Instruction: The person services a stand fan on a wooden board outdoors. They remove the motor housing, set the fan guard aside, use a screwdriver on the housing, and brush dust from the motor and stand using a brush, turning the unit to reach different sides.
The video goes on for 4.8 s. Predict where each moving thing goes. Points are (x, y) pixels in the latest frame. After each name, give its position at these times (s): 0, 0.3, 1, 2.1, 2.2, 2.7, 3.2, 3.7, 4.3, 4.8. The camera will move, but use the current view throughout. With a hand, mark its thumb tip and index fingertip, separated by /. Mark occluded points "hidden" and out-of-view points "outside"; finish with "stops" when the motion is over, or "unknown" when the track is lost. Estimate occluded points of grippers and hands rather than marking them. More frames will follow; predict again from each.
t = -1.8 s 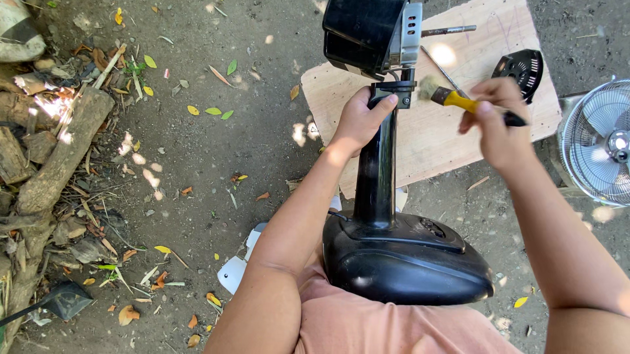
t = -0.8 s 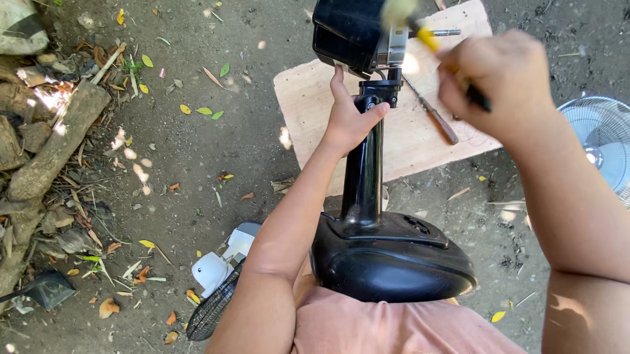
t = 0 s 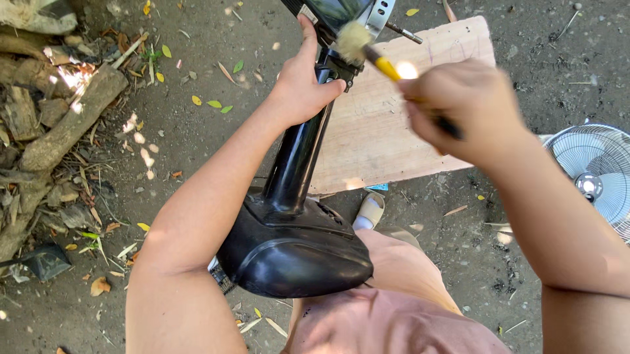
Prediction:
black stand fan body with motor: (298, 152) (279, 165) (270, 196) (272, 201) (273, 199) (276, 195) (283, 169) (280, 166) (290, 162) (307, 199)
yellow-handled paintbrush: (394, 76) (379, 99) (387, 165) (395, 179) (368, 182) (395, 182) (376, 161) (376, 163) (467, 78) (445, 66)
left hand: (339, 86)/(292, 13) (329, 104)/(291, 21) (315, 167)/(305, 96) (326, 170)/(317, 94) (325, 170)/(316, 96) (325, 163)/(315, 87) (321, 137)/(302, 50) (314, 132)/(294, 51) (311, 148)/(341, 86) (330, 194)/(366, 142)
right hand: (418, 108)/(417, 94) (402, 131)/(403, 126) (406, 197)/(410, 190) (398, 205)/(402, 197) (378, 204)/(381, 195) (407, 212)/(410, 206) (382, 184)/(385, 180) (381, 182)/(382, 173) (446, 113)/(466, 90) (453, 96)/(454, 71)

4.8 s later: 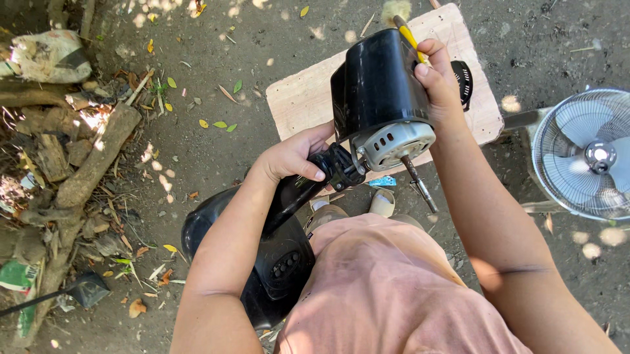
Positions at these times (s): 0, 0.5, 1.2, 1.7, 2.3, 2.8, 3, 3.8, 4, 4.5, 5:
black stand fan body with motor: (300, 189) (302, 186) (325, 150) (345, 120) (363, 102) (363, 104) (364, 104) (363, 106) (364, 105) (382, 61) (385, 56)
yellow-handled paintbrush: (411, 41) (426, 40) (436, 31) (436, 9) (433, 4) (442, 8) outside outside outside outside outside
left hand: (320, 180)/(352, 128) (328, 174)/(354, 108) (339, 175)/(333, 118) (366, 145)/(346, 90) (384, 119)/(361, 71) (381, 121)/(365, 76) (382, 121)/(367, 76) (379, 129)/(369, 78) (377, 130)/(369, 79) (374, 104)/(373, 41) (374, 105)/(376, 45)
right hand: (422, 68)/(423, 46) (429, 61)/(435, 48) (433, 46)/(443, 38) (437, 19)/(439, 20) (440, 8)/(436, 13) (444, 17)/(447, 13) (447, 11)/(457, 4) (463, 52)/(469, 5) (462, 55)/(474, 3) (459, 32)/outside (412, 64)/outside

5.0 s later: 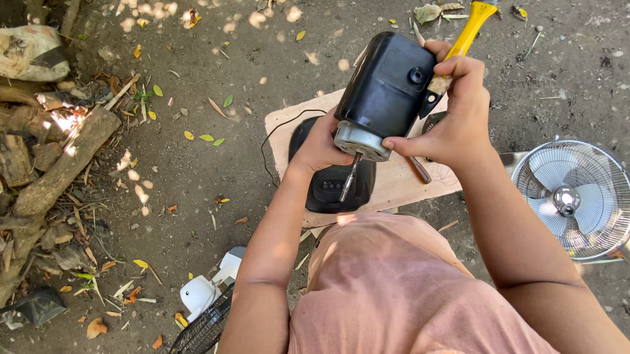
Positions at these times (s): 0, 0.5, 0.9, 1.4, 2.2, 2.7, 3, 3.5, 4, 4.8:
black stand fan body with motor: (366, 123) (349, 122) (349, 116) (340, 123) (337, 121) (331, 116) (340, 110) (345, 111) (343, 111) (325, 127)
yellow-handled paintbrush: (463, 41) (419, 44) (424, 44) (381, 43) (376, 45) (377, 33) (392, 22) (387, 26) (391, 29) (359, 106)
left hand: (355, 159)/(359, 106) (360, 157)/(342, 121) (353, 142)/(335, 129) (324, 146)/(323, 130) (321, 148)/(311, 114) (310, 156)/(283, 96) (333, 147)/(299, 82) (332, 150)/(299, 88) (330, 151)/(297, 90) (306, 166)/(282, 99)
right hand: (389, 138)/(445, 74) (357, 132)/(402, 74) (358, 129)/(408, 72) (376, 130)/(390, 58) (381, 116)/(393, 64) (372, 110)/(385, 52) (383, 104)/(400, 42) (387, 103)/(400, 47) (382, 105)/(398, 39) (370, 165)/(366, 155)

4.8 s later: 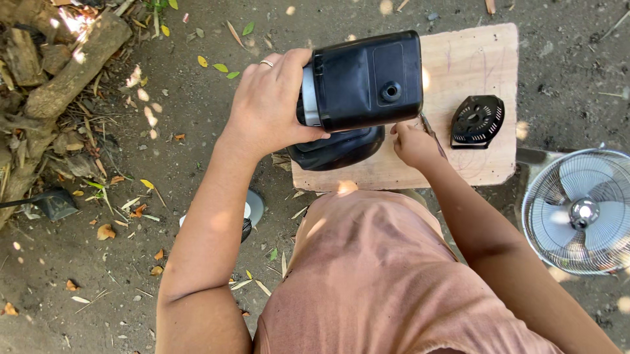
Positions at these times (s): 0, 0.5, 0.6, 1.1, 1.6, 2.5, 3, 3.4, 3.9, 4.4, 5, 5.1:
black stand fan body with motor: (352, 98) (340, 96) (335, 96) (343, 94) (344, 91) (324, 129) (330, 154) (325, 162) (324, 155) (326, 143) stops
yellow-handled paintbrush: (396, 98) (376, 127) stops
left hand: (321, 138)/(308, 54) (300, 147)/(271, 53) (298, 126)/(261, 32) (230, 102)/(259, 26) (362, 122)/(347, 54) (358, 166)/(342, 141) (365, 208)/(366, 189) (355, 212)/(355, 205) (355, 217)/(352, 202) (349, 206)/(356, 184) (352, 197)/(344, 184) (352, 195)/(342, 185)
right hand: (392, 139)/(390, 128) (395, 108)/(403, 68) (398, 106)/(412, 26) (382, 120)/(387, 28) (381, 119)/(387, 21) (351, 164)/(355, 95) (363, 212)/(367, 143) (358, 221)/(362, 158) (352, 217)/(358, 154) (349, 203)/(357, 141) (349, 201)/(354, 144) (350, 202)/(353, 145)

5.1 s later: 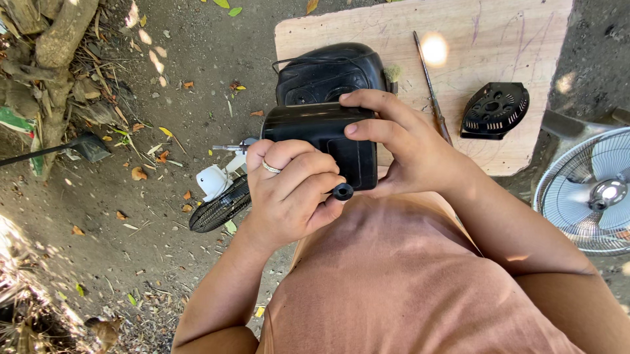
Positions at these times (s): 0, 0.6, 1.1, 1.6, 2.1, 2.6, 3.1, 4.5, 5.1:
black stand fan body with motor: (323, 126) (310, 129) (318, 123) (333, 108) (343, 99) (344, 111) (344, 105) (332, 97) (336, 98)
left hand: (347, 191)/(335, 180) (342, 190)/(325, 178) (339, 192)/(320, 147) (354, 177)/(331, 91) (358, 149)/(337, 77) (359, 171)/(347, 87) (343, 165)/(339, 72) (348, 160)/(353, 72) (356, 153)/(357, 69)
right hand: (349, 188)/(350, 130) (341, 186)/(338, 122) (353, 201)/(352, 115) (343, 136)/(363, 129) (358, 129)/(382, 110) (401, 169)/(377, 154) (397, 156)/(411, 146) (370, 152)/(389, 132) (372, 149)/(392, 130)

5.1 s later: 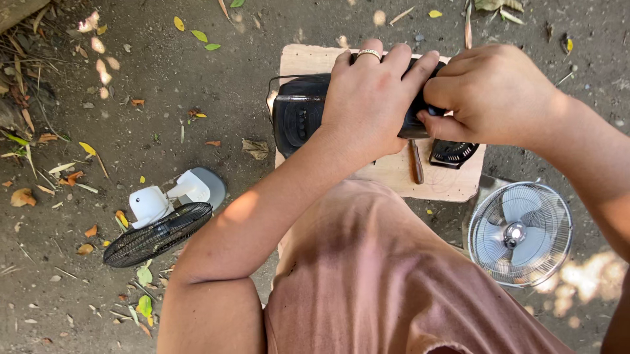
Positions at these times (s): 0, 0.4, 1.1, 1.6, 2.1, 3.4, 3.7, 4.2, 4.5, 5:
black stand fan body with motor: (366, 100) (368, 105) (368, 112) (367, 116) (366, 118) (350, 122) stops
yellow-handled paintbrush: (376, 158) (376, 158) (376, 158) (376, 158) (376, 158) (376, 158) (376, 158) (391, 145) (401, 144) (394, 155)
brown-handled screwdriver: (413, 151) (413, 151) (411, 141) (412, 137) (464, 132) (467, 171) (473, 166) (466, 158) (468, 159) (485, 159)
left hand: (399, 132)/(434, 52) (393, 146)/(435, 65) (398, 159)/(442, 67) (400, 159)/(436, 73) (396, 162)/(433, 77) (382, 157)/(386, 134) (377, 136)/(375, 132) (386, 129)/(391, 125) (399, 128)/(393, 122) (391, 146)/(398, 132)
right hand: (425, 121)/(446, 104) (431, 141)/(438, 109) (410, 169)/(417, 159) (406, 169)/(417, 164) (475, 176)/(474, 167) (454, 176)/(465, 170) (455, 162)/(473, 155) (453, 158)/(462, 153) (453, 157)/(462, 152) (464, 155)/(483, 150)

